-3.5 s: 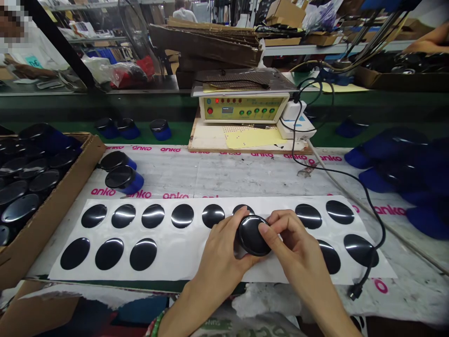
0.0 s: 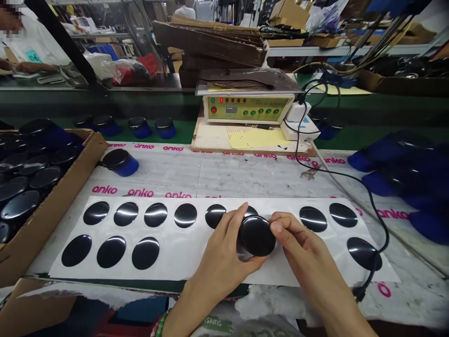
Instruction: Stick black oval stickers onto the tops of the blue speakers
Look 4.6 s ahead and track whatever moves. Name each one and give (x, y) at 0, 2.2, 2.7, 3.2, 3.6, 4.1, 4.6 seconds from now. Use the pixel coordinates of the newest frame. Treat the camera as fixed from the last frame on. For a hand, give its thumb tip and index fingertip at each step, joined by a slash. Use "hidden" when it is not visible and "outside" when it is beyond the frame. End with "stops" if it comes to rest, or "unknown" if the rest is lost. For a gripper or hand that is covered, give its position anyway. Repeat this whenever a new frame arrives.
blue speaker with black top: (255, 238) (174, 123) stops
blue speaker with black top: (120, 162) (250, 246) (244, 244) (251, 245) stops
black oval sticker: (313, 219) (317, 214) (325, 226) (339, 245) (258, 246) (251, 243) (251, 242)
left hand: (259, 251)/(246, 205) (241, 242)/(248, 213) (256, 261)/(231, 207) (261, 266)/(237, 206) (264, 267)/(240, 205) (265, 268)/(243, 207) (263, 264)/(242, 206)
right hand: (273, 223)/(271, 234) (327, 226)/(315, 217) unknown

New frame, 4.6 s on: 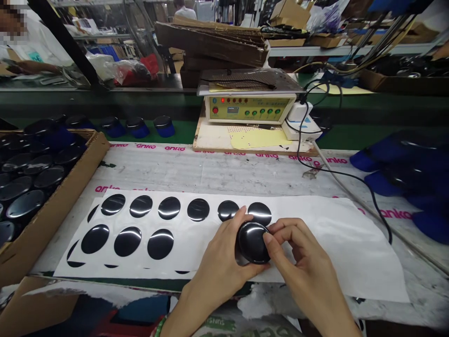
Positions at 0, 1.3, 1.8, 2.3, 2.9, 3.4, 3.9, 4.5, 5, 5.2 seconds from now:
blue speaker with black top: (252, 243) (184, 105) stops
blue speaker with black top: hidden hidden hidden hidden (323, 215) (303, 184) (334, 174) (287, 177) (351, 174) (410, 192)
blue speaker with black top: hidden (357, 114) (325, 114) (319, 116) (391, 100) (325, 189) stops
white sticker backing sheet: (224, 243) (224, 243) (224, 243) (271, 210) (280, 224) (232, 235) stops
black test cable with plug: (368, 185) (368, 185) (368, 185) (368, 185) (368, 185) (385, 213) (368, 199) (346, 180) (353, 180) (360, 181)
left hand: (265, 263)/(245, 205) (188, 112)/(182, 105) unknown
right hand: (269, 234)/(273, 247) (388, 235)/(387, 257) (320, 116)/(322, 109) (311, 115)/(315, 109) (383, 115)/(388, 78) (419, 320)/(392, 300) unknown

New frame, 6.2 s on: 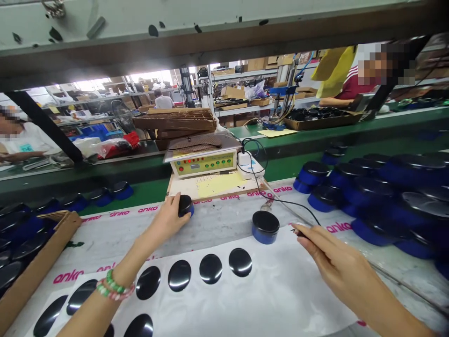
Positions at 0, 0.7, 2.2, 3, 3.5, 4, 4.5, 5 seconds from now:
blue speaker with black top: (265, 227) (261, 232) (258, 249) (200, 205) stops
blue speaker with black top: (311, 176) (311, 176) (311, 176) (311, 176) (288, 203) (244, 230) (254, 235) (260, 238)
black test cable with plug: (300, 206) (307, 202) (305, 205) (322, 231) (325, 209) (306, 203) (296, 209) (298, 210)
left hand: (192, 211)/(191, 192) (265, 242)/(261, 208) (255, 259)/(266, 230) (300, 185)/(302, 172) (306, 184)/(293, 186) (245, 208)/(247, 211) (270, 261)/(266, 222) (268, 248)/(282, 245)
right hand: (302, 242)/(291, 230) (298, 245)/(284, 237) (275, 264)/(272, 274) (301, 269)/(287, 261) (337, 249)/(322, 242) (273, 235)/(276, 250) (270, 247)/(264, 253) (279, 253)/(267, 252)

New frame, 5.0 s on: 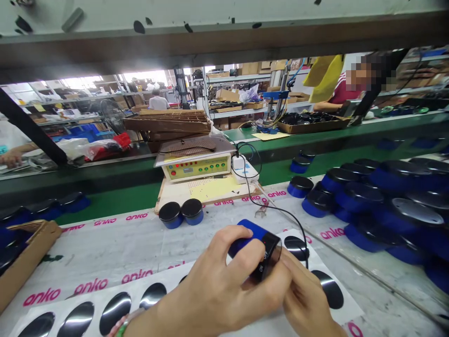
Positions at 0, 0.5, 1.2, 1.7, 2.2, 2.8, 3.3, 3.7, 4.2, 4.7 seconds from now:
blue speaker with black top: (255, 251) (238, 222) (212, 206) stops
blue speaker with black top: (319, 202) (319, 202) (325, 199) (267, 218) (243, 229) (263, 232) (284, 240) (277, 245) (232, 200) (232, 200)
black test cable with plug: (293, 216) (309, 212) (355, 239) (328, 198) (309, 204) (307, 207) (311, 209) (319, 213) (340, 210) (346, 206)
left hand: (264, 263)/(278, 261) (242, 235)/(240, 205) (343, 211)/(324, 192) (257, 198)/(274, 200) (231, 199)/(250, 207) (286, 258)/(272, 208) (284, 251)/(309, 256) (273, 252)/(289, 222) (290, 198)/(289, 180) (318, 186)/(306, 172)
right hand: (274, 266)/(262, 265) (289, 255)/(282, 250) (331, 266)/(312, 250) (318, 237)/(307, 236) (286, 237)/(276, 240) (285, 242)/(277, 248) (297, 257)/(287, 247) (303, 259)/(289, 250) (323, 251)/(310, 234) (371, 247)/(357, 237)

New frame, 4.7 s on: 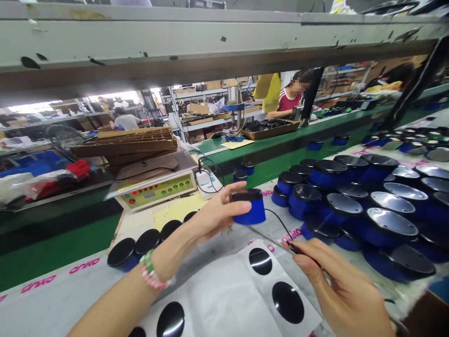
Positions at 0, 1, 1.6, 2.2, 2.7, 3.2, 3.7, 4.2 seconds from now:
blue speaker with black top: (248, 207) (189, 262) (210, 277) (208, 285) (135, 274) (90, 302) stops
blue speaker with black top: (240, 176) (240, 176) (240, 176) (240, 176) (240, 176) (202, 242) (166, 292) (180, 301)
black test cable with plug: (278, 217) (248, 224) (248, 221) (254, 226) (218, 170) (227, 202) (230, 235) (230, 239)
left hand: (253, 202)/(249, 185) (188, 261)/(199, 228) (215, 298)/(235, 304) (214, 302)/(228, 261) (134, 281)/(138, 255) (148, 258)/(177, 220) (124, 278)/(170, 257) outside/(170, 269)
right hand: (299, 258)/(288, 249) (224, 263)/(218, 265) (239, 277)/(222, 278) (234, 293)/(224, 296) (233, 183)/(240, 185) (197, 232)/(218, 226) (184, 299)/(192, 311) (202, 295)/(193, 312)

